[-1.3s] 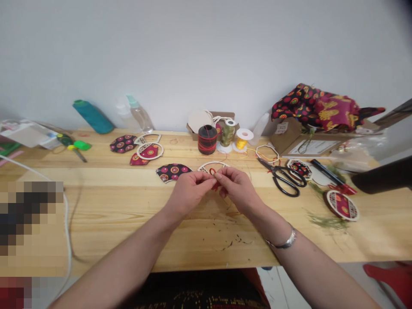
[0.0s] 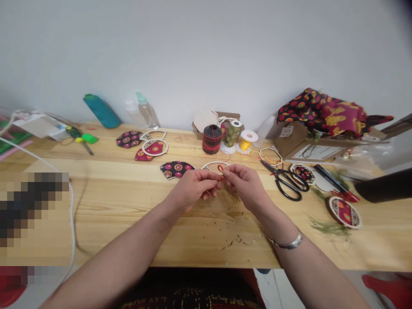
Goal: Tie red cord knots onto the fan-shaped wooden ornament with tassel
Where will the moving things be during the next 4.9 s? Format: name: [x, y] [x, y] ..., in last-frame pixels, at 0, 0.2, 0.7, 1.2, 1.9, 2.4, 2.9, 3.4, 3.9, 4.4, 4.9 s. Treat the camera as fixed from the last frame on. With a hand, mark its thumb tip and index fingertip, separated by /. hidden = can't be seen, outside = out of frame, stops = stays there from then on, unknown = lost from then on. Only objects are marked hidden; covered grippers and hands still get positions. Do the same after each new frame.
left hand: [219, 182]/[224, 180] [219, 177]/[222, 178] [227, 184]/[232, 175] [221, 182]/[227, 183] [224, 179]/[225, 182] [221, 175]/[220, 180] stops
right hand: [221, 170]/[224, 177] [222, 168]/[225, 176] [220, 172]/[221, 177] [218, 173]/[221, 179] [219, 171]/[222, 178] [221, 173]/[221, 180] [224, 173]/[224, 177] [221, 173]/[221, 173] [223, 172]/[225, 175] [218, 179]/[219, 183] [217, 184]/[217, 190]

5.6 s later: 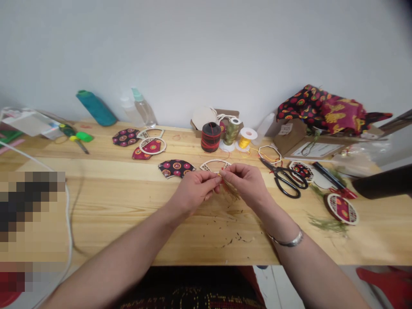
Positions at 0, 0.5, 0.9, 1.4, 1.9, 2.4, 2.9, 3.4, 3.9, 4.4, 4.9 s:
left hand: [225, 178]/[222, 188] [223, 177]/[219, 190] [223, 179]/[219, 192] [222, 177]/[220, 186] [223, 178]/[221, 188] [223, 177]/[223, 185] [223, 175]/[223, 183] [221, 178]/[224, 184] [220, 174]/[221, 179] [221, 179]/[225, 180] [218, 185]/[223, 180]
right hand: [219, 172]/[223, 177] [222, 166]/[219, 176] [219, 170]/[224, 177] [216, 177]/[213, 178] [220, 172]/[222, 177] [220, 170]/[221, 176] [217, 173]/[217, 177] [221, 173]/[220, 177] stops

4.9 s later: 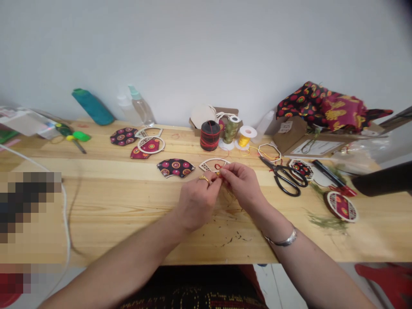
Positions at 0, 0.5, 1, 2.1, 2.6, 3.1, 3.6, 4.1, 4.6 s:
left hand: [217, 184]/[222, 179] [213, 176]/[215, 171] [224, 178]/[224, 187] [218, 179]/[222, 185] [212, 175]/[217, 170] [222, 179]/[226, 178] [222, 176]/[223, 180] stops

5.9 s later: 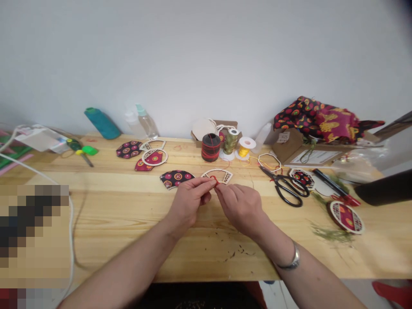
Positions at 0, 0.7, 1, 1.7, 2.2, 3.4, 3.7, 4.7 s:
left hand: [218, 181]/[217, 183] [220, 181]/[218, 187] [220, 185]/[219, 192] [220, 185]/[217, 195] [219, 184]/[221, 189] [220, 188]/[223, 188] [218, 191]/[224, 191] [221, 188]/[226, 184]
right hand: [220, 192]/[218, 189] [222, 177]/[217, 186] [214, 188]/[211, 186] [219, 185]/[218, 184] [223, 183]/[220, 185] stops

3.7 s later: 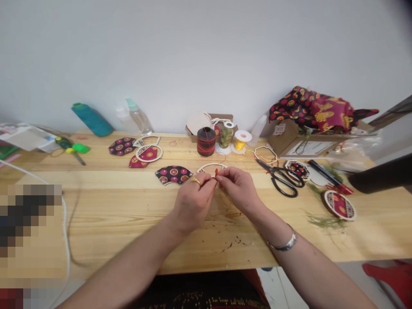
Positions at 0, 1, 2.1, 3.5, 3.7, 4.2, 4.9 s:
left hand: [213, 185]/[219, 185] [216, 182]/[221, 177] [219, 178]/[218, 182] [214, 175]/[214, 179] [213, 174]/[213, 179] [214, 174]/[213, 176] [218, 177]/[215, 185]

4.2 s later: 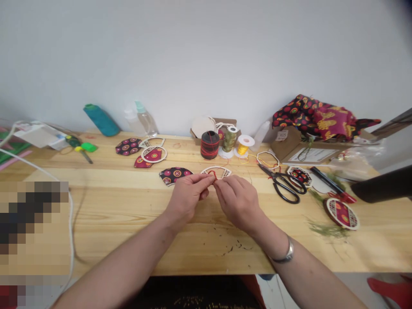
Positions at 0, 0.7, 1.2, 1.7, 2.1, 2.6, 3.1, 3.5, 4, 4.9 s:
red and yellow knotted cord: [214, 176] [216, 180] [219, 185] [218, 184] [220, 181] [220, 189] [218, 207] [213, 190] [212, 170] [220, 176]
left hand: [217, 177]/[216, 179] [221, 180]/[218, 187] [225, 185]/[218, 194] [224, 183]/[218, 194] [218, 177]/[218, 173] [223, 182]/[222, 178] [224, 202]/[222, 197] [220, 181]/[216, 182] [215, 166]/[214, 165] [225, 173]/[221, 176]
right hand: [218, 186]/[216, 187] [226, 180]/[219, 177] [223, 186]/[213, 184] [223, 184]/[218, 189] [222, 176]/[222, 180] [221, 184]/[220, 188] [218, 201]/[216, 209] [213, 186]/[215, 192] [211, 171]/[212, 165] [221, 166]/[218, 168]

